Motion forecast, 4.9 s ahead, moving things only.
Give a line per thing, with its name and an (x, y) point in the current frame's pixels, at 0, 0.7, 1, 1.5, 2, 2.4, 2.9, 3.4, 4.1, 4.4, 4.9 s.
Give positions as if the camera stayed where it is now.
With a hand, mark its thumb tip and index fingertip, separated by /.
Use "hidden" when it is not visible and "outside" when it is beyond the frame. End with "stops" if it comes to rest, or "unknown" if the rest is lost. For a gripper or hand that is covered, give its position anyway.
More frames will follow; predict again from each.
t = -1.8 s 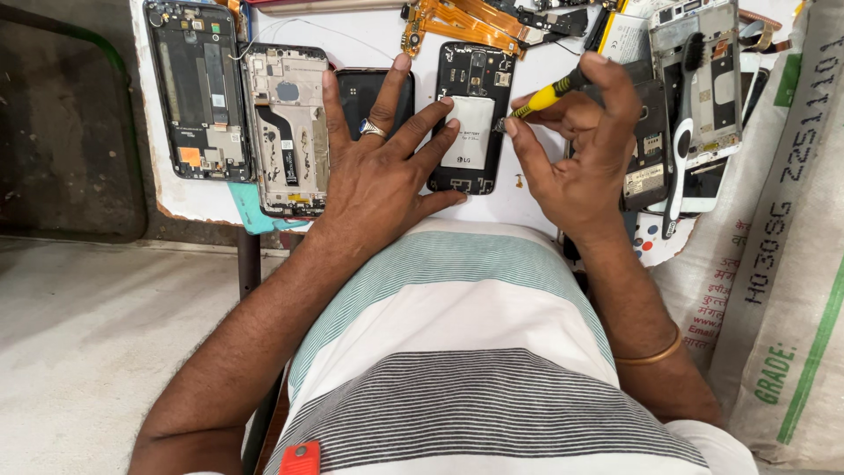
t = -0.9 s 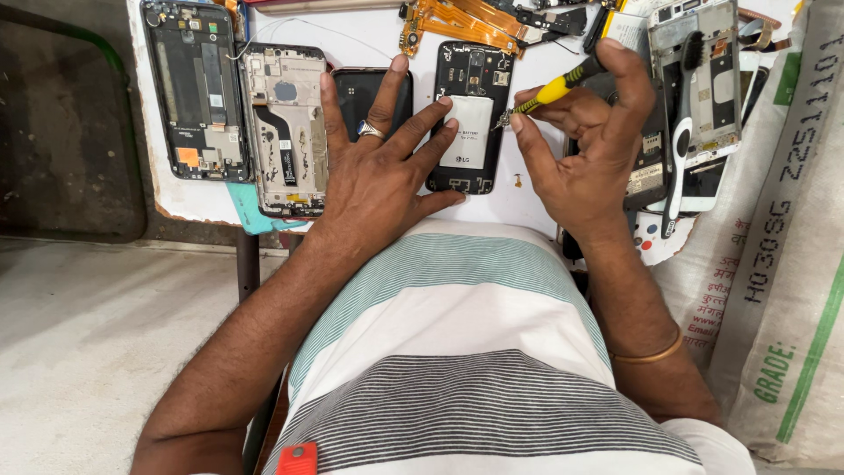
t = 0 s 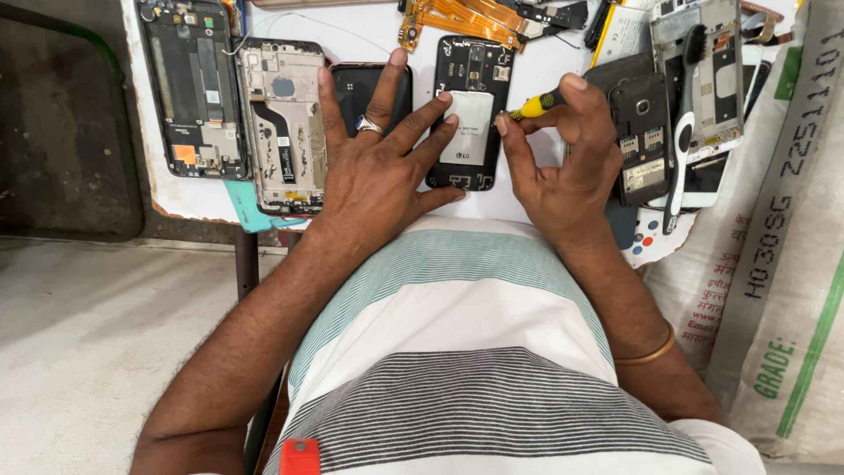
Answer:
yellow and black screwdriver: (543, 103) (546, 103) (548, 107) (546, 104) (542, 96) (546, 92) (551, 75) (581, 73) (568, 75) (565, 78) (543, 96)
right hand: (501, 121)/(568, 82) (507, 118)/(579, 73) (516, 120)/(591, 71) (511, 115)/(585, 61) (507, 116)/(577, 64) (508, 110)/(579, 57) (505, 104)/(587, 27) (535, 104)/(637, 40) (523, 105)/(613, 37) (520, 109)/(604, 50) (505, 115)/(567, 72)

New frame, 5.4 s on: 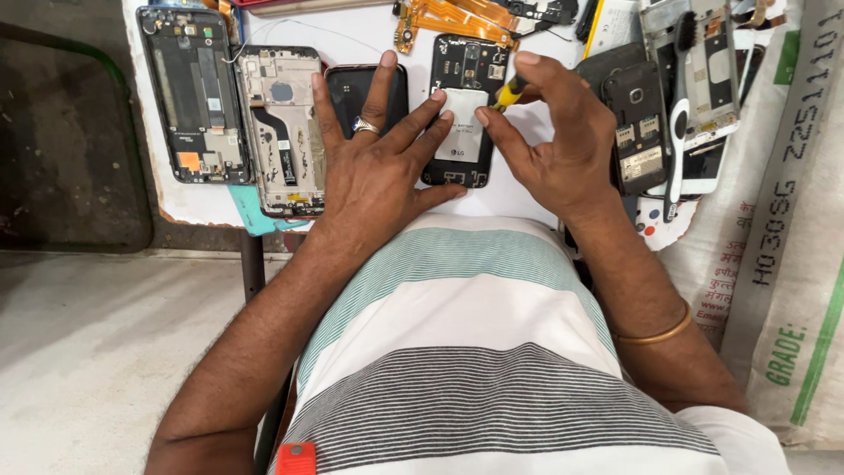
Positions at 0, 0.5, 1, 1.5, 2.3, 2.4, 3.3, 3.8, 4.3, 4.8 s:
yellow and black screwdriver: (512, 90) (525, 108) (529, 87) (544, 97) (541, 74) (538, 82) (504, 107) (536, 87) (515, 86) (533, 100)
right hand: (481, 111)/(528, 61) (498, 108)/(558, 70) (486, 110)/(558, 55) (507, 108)/(589, 55) (500, 104)/(579, 34) (502, 108)/(574, 41) (494, 122)/(515, 73) (495, 113)/(555, 67) (496, 117)/(540, 59) (500, 117)/(565, 69)

